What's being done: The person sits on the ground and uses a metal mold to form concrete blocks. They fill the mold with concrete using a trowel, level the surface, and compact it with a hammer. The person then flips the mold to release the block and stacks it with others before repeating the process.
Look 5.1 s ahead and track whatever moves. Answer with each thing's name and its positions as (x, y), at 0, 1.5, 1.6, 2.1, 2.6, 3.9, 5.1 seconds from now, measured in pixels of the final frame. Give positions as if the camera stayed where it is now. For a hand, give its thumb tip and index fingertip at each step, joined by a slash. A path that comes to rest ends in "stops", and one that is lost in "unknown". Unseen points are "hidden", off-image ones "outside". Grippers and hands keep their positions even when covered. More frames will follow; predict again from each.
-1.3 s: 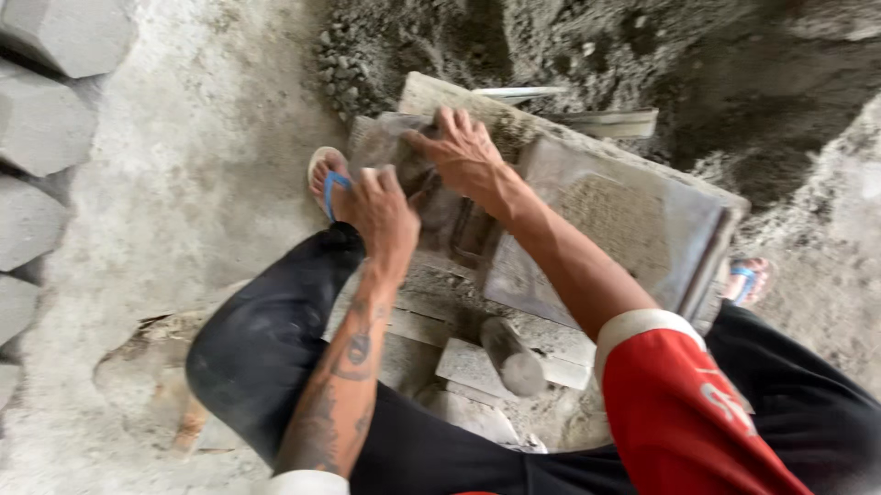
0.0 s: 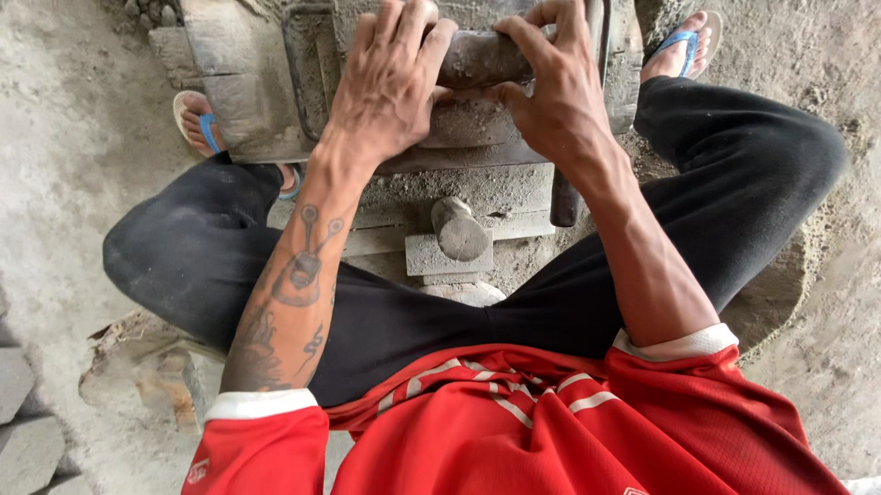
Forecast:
hexagonal metal press lid with handle: (475, 62) (460, 66) stops
metal tamping rod: (566, 186) (601, 117) (627, 122) (480, 162) (597, 128) (583, 129) (486, 159)
left hand: (444, 83)/(443, 32) (459, 108)/(431, 43) (428, 115)/(386, 41) (409, 123)/(375, 41) (405, 125)/(375, 51) (416, 125)/(382, 52) (410, 198)/(370, 117)
right hand: (495, 97)/(506, 33) (596, 138)/(569, 173) (622, 125)/(593, 177) (492, 177)/(488, 228) (601, 101)/(510, 173) (569, 181)/(531, 237) (501, 175)/(483, 231)

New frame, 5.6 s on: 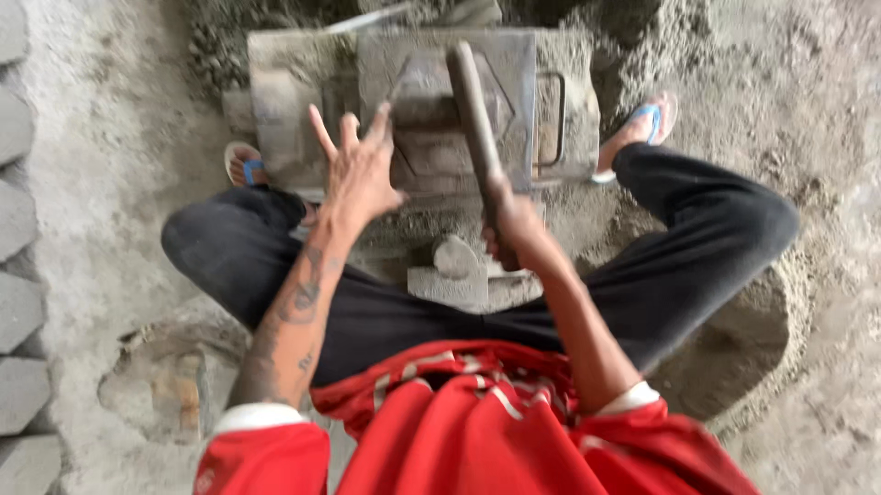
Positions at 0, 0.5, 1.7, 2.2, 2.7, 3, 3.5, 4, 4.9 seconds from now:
metal tamping rod: (483, 154) (486, 230) (439, 148) (468, 145) (477, 147) (497, 121) (473, 145) (462, 136) (452, 129)
left hand: (403, 203)/(387, 131) (410, 203)/(386, 120) (403, 206)/(402, 157) (400, 204)/(400, 162) (403, 202)/(403, 159) (400, 190)/(410, 167) (392, 193)/(413, 178) (406, 188)/(413, 181) (417, 153)/(404, 95)
right hand: (496, 178)/(483, 226) (503, 261)/(519, 320) (445, 183)/(446, 241) (480, 197)/(473, 238) (491, 172)/(476, 217) (496, 141)/(476, 191) (484, 160)/(474, 199) (467, 159)/(457, 208) (458, 191)/(452, 218)

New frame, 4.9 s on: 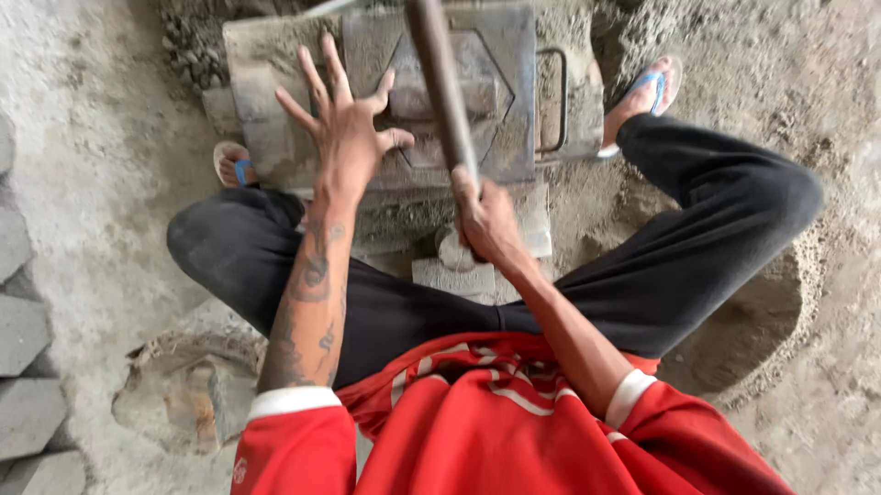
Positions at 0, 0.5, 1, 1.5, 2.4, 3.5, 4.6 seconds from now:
hexagonal metal press lid with handle: (443, 98) (443, 98) (443, 98) (443, 98) (440, 100) (466, 212) (470, 244)
metal tamping rod: (446, 110) (510, 136) (628, 92) (601, 73) (597, 113) stops
square metal mold with side handles: (440, 99) (440, 99) (440, 99) (440, 99) (442, 113) (467, 218) (459, 236)
left hand: (412, 141)/(393, 78) (434, 126)/(380, 67) (591, 57)/(592, 31) (584, 56)/(583, 39) (321, 93)/(310, 85) (339, 214)/(359, 242) (369, 224)/(385, 255)
right hand: (460, 182)/(454, 210) (527, 166)/(518, 214) (646, 93)/(619, 144) (603, 120)/(600, 159) (554, 116)/(568, 84) (564, 153)/(558, 154) (524, 202)/(522, 214)

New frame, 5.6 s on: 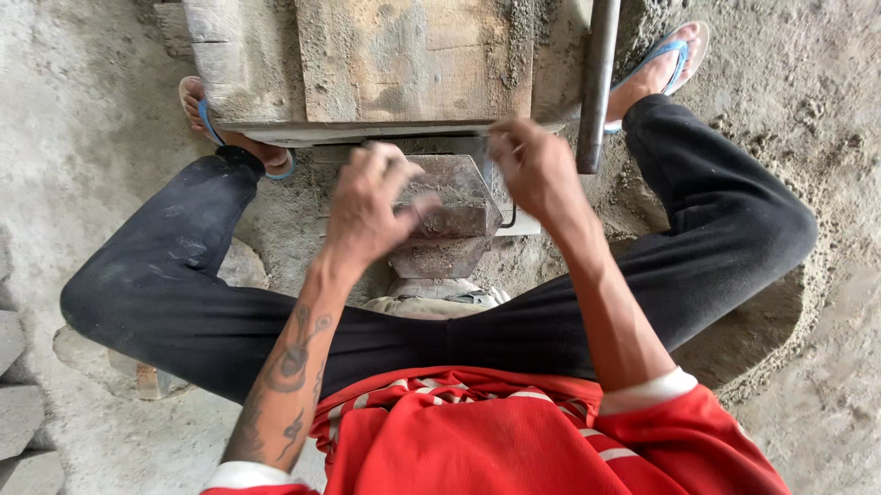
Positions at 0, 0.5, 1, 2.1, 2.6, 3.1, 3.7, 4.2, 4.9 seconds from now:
hexagonal metal press lid with handle: (440, 217) (436, 215) (435, 217) (299, 106) (201, 34) (211, 69) (211, 69) (211, 69) hidden
left hand: (434, 204)/(414, 187) (442, 250)/(427, 208) (441, 249)/(427, 212) (317, 146)/(282, 103) (235, 45)/(188, 43) (278, 130)/(286, 161) (341, 217)/(363, 227) (348, 199)/(399, 193) unknown
right hand: (497, 156)/(480, 145) (453, 246)/(445, 215) (447, 246)/(443, 215) (348, 127)/(318, 92) (242, 25)/(197, 10) unknown

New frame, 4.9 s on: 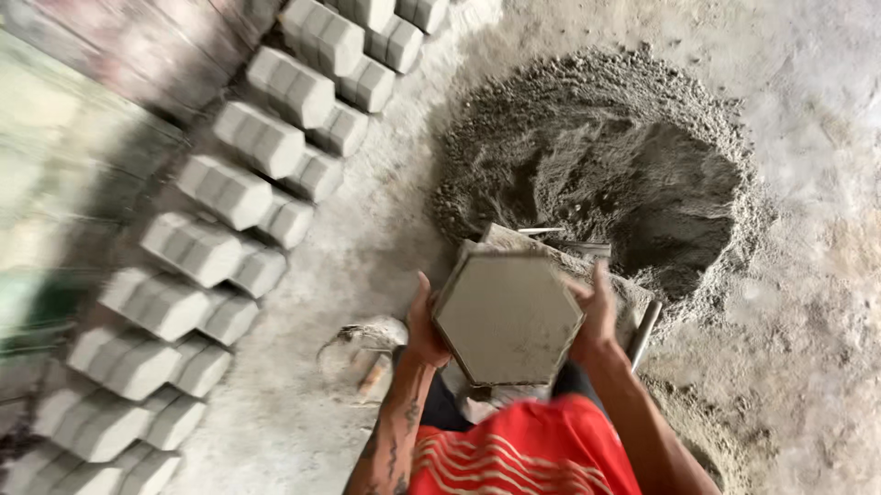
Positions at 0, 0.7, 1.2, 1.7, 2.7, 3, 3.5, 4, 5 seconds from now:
hexagonal concrete block: (507, 318) outside outside outside outside outside outside outside outside
left hand: (422, 283)/(466, 287) outside outside outside outside outside outside outside outside
right hand: (603, 273)/(557, 280) (577, 27)/(533, 45) outside outside outside outside outside outside outside

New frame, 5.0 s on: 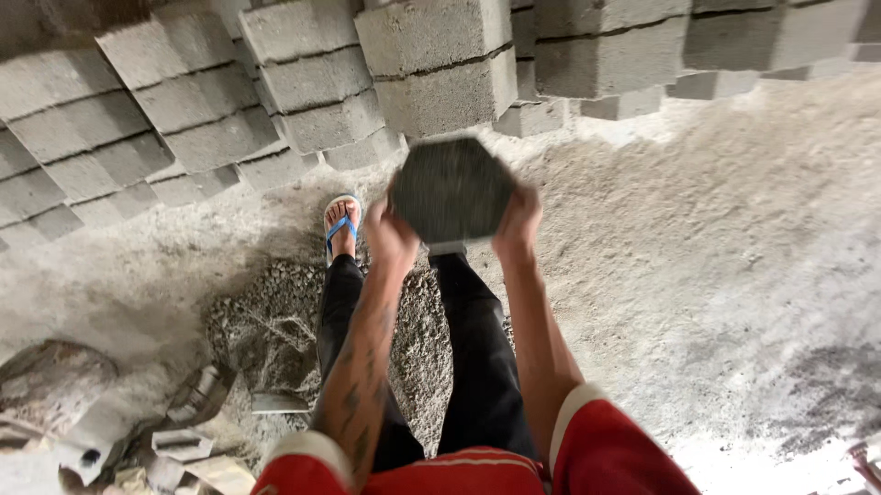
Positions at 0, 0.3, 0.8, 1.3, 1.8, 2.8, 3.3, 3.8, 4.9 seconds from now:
dark hexagonal base plate: (452, 190) (421, 184) (399, 177) (409, 343) (429, 450) outside (523, 484) (512, 483) (501, 437)
left hand: (388, 198)/(397, 180) (371, 184)/(375, 182) (355, 183)/(362, 182) (369, 345)/(376, 332) (390, 455)/(397, 440) outside outside/(513, 479) outside (449, 494)/(434, 488)
right hand: (517, 184)/(500, 182) (467, 167)/(458, 152) (438, 126)/(422, 146) (473, 342)/(454, 338) (485, 479)/(468, 461) outside outside/(538, 482) outside outside

